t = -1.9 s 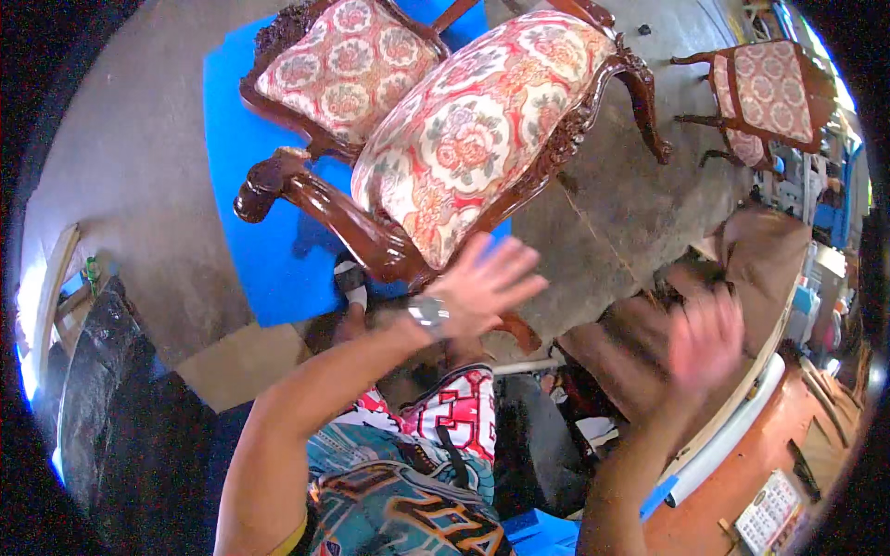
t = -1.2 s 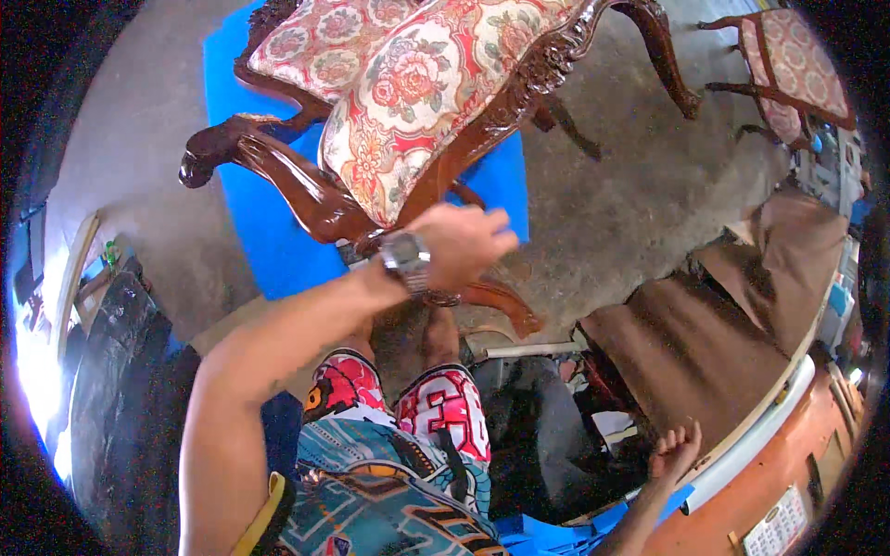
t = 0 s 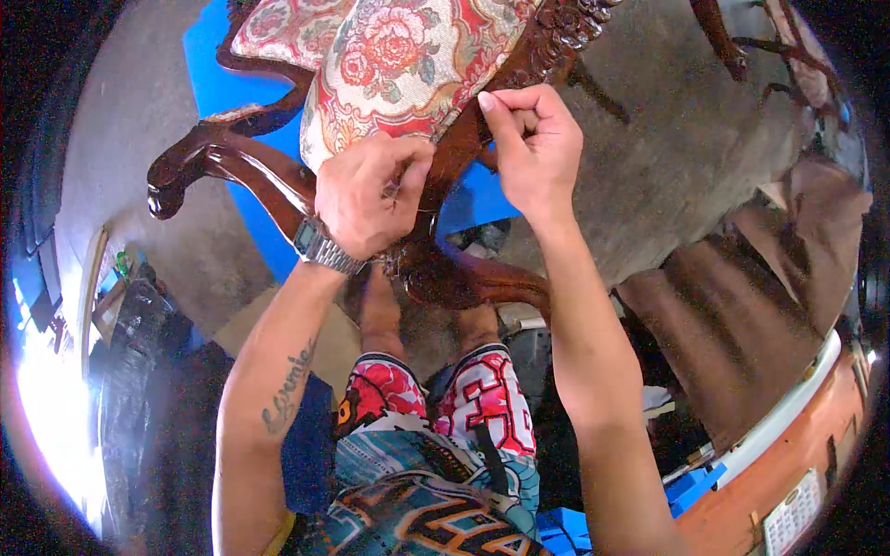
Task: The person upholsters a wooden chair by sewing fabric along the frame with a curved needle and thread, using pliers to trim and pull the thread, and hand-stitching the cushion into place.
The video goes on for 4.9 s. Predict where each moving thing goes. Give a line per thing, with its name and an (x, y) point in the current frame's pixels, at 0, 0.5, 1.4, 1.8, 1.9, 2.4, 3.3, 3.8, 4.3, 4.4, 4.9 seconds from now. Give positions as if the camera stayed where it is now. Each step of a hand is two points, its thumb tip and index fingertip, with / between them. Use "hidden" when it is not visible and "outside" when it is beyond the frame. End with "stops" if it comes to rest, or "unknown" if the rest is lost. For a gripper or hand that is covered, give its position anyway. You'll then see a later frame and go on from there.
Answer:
curved needle: (480, 95) (479, 91) (469, 95) (471, 91) (469, 94) (453, 98) (511, 89) (572, 203) (601, 239) (624, 340) hidden
thin tan thread: (426, 206) (424, 214) (418, 214) (420, 217) (421, 216) (417, 217) (508, 121) (668, 240) (693, 279) (665, 274) (559, 258)
left hand: (423, 157)/(414, 163) (415, 162)/(428, 143) (413, 159)/(412, 158) (417, 159)/(418, 154) (418, 160)/(419, 153) (420, 163)/(421, 158) (555, 224)/(542, 169) unknown
right hand: (488, 97)/(498, 108) (483, 97)/(492, 105) (473, 99)/(487, 108) (478, 96)/(487, 105) (476, 98)/(488, 107) (458, 111)/(473, 115) (531, 92)/(535, 78) (566, 221)/(586, 210) (604, 249)/(601, 238) (633, 331)/(611, 325) (579, 334)/(574, 335)

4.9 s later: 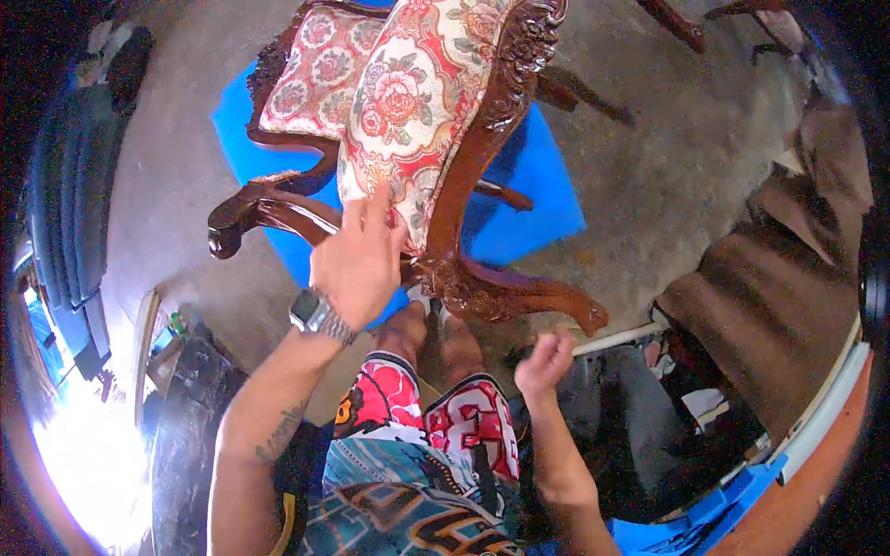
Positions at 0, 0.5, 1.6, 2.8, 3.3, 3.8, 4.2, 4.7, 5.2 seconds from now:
curved needle: hidden hidden hidden (436, 133) (426, 147) (421, 145) (422, 145) (426, 145) (434, 148)
thin tan thread: (443, 230) (431, 251) (392, 261) (402, 264) (394, 264) (396, 273) (398, 274) stops
left hand: (392, 229)/(382, 197) (396, 315)/(423, 287) (373, 297)/(375, 289) (376, 291)/(361, 285) (379, 275)/(360, 274) (383, 286)/(365, 281) (380, 289)/(373, 285) (380, 289)/(368, 284) (384, 293)/(359, 282)
right hand: (548, 329)/(546, 333) (527, 304)/(533, 299) (581, 278)/(572, 272) (444, 137)/(456, 139) (440, 154)/(453, 153) (434, 152)/(442, 150) (438, 151)/(441, 150) (441, 148)/(444, 147) (438, 151)/(448, 153)

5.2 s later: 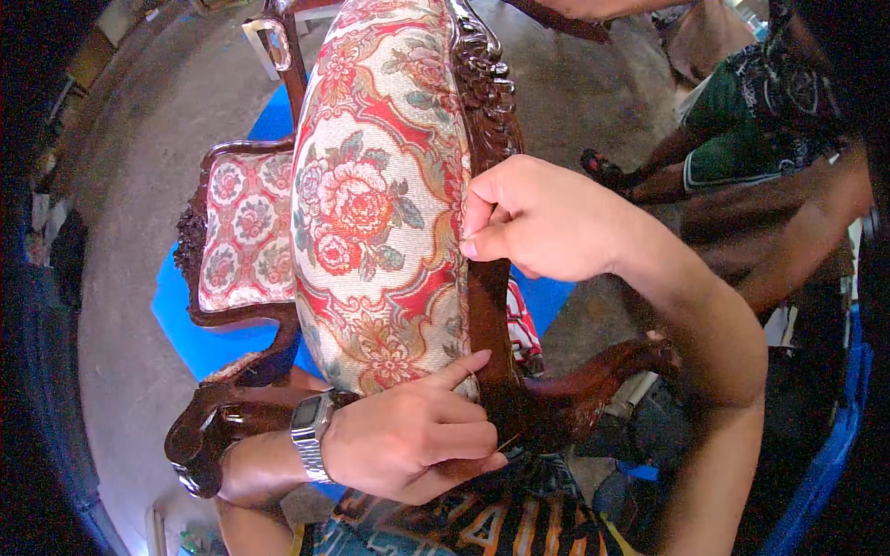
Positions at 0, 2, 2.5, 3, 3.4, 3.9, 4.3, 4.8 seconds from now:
curved needle: (463, 247) (521, 262) (488, 263) (521, 298) (552, 332) (594, 380) (573, 362) hidden
thin tan thread: (509, 442) hidden hidden hidden hidden (563, 406) (562, 344) (394, 150)
right hand: (473, 248)/(483, 247) (539, 264)/(526, 247) (497, 267)/(501, 258) (498, 324)/(503, 320) (786, 407)/(770, 422) (636, 355)/(616, 357) (573, 368)/(547, 352) (472, 319)/(454, 308)

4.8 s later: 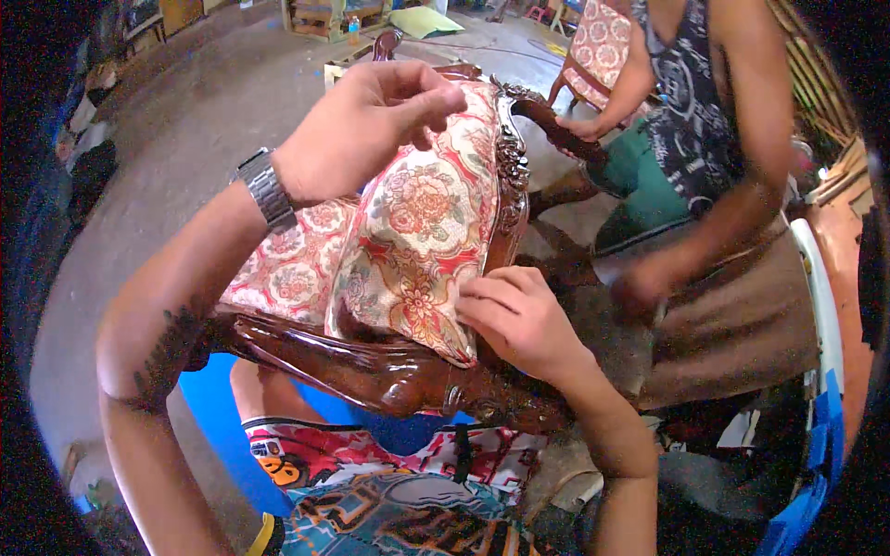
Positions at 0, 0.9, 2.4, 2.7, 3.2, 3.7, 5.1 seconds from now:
curved needle: hidden hidden (521, 292) (519, 281) (515, 282) (475, 294) (469, 299)
thin tan thread: (466, 181) (430, 383) hidden hidden hidden (466, 298) (457, 300)
left hand: (460, 109)/(457, 121) (479, 473)/(483, 464) (363, 482)/(359, 476) (379, 413)/(378, 406) (319, 405)/(321, 400) (443, 301)/(446, 304) (436, 307)/(448, 295)
right hand: (471, 320)/(463, 301) (746, 452)/(737, 448) (535, 274)/(537, 266) (542, 266)/(543, 262) (533, 269)/(533, 262) (481, 307)/(488, 297) (476, 312)/(481, 297)

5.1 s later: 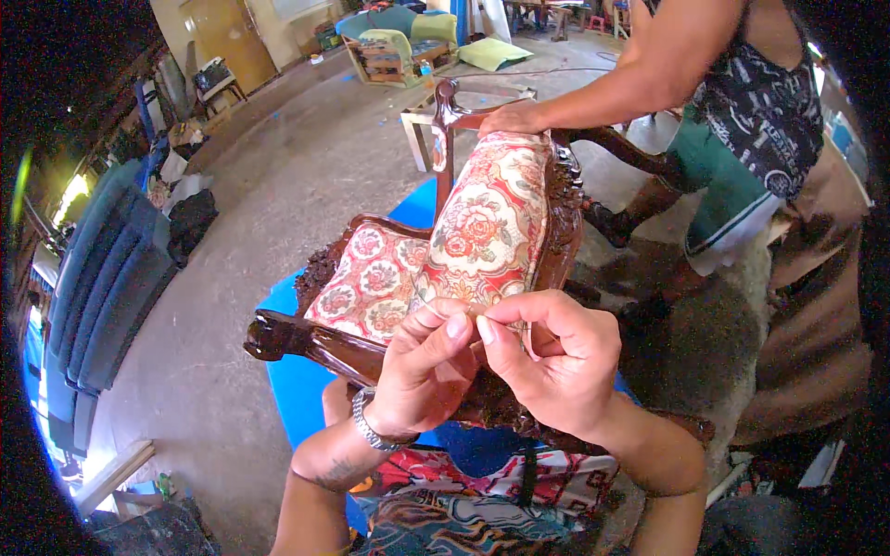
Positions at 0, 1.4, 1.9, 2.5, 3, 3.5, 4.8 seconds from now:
curved needle: (477, 318) (482, 313) (488, 301) (494, 321) (524, 341) (517, 324) hidden
thin tan thread: (471, 320) (475, 316) (479, 312) (490, 331) (521, 356) (502, 372) (646, 341)
left hand: (456, 327)/(469, 316) (449, 326)/(466, 321) (453, 324)/(473, 320) (469, 340)/(484, 335) (526, 373)/(518, 371) (464, 455)/(460, 452) (581, 346)/(580, 274)
right hand: (482, 330)/(491, 316) (487, 327)/(495, 317) (490, 319)/(499, 310) (497, 330)/(492, 319) (523, 336)/(528, 335) (526, 326)/(533, 319) (739, 319)/(731, 332)

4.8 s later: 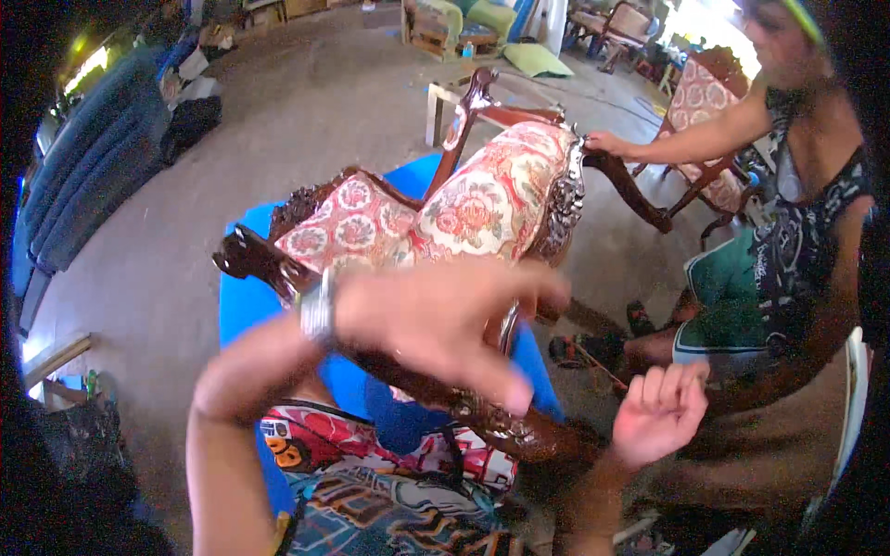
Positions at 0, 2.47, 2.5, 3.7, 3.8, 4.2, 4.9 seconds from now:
curved needle: hidden (554, 275) (548, 269) (504, 274) (503, 275) (505, 273) (499, 278)
thin tan thread: (601, 367) (496, 321) (497, 321) (485, 350) stops
left hand: (540, 351)/(557, 286) (478, 321)/(487, 304) (478, 320)/(488, 302) (464, 341)/(493, 307) stops
right hand: (691, 376)/(681, 386) (585, 295)/(578, 298) (562, 281)/(558, 284) (509, 281)/(520, 287) stops

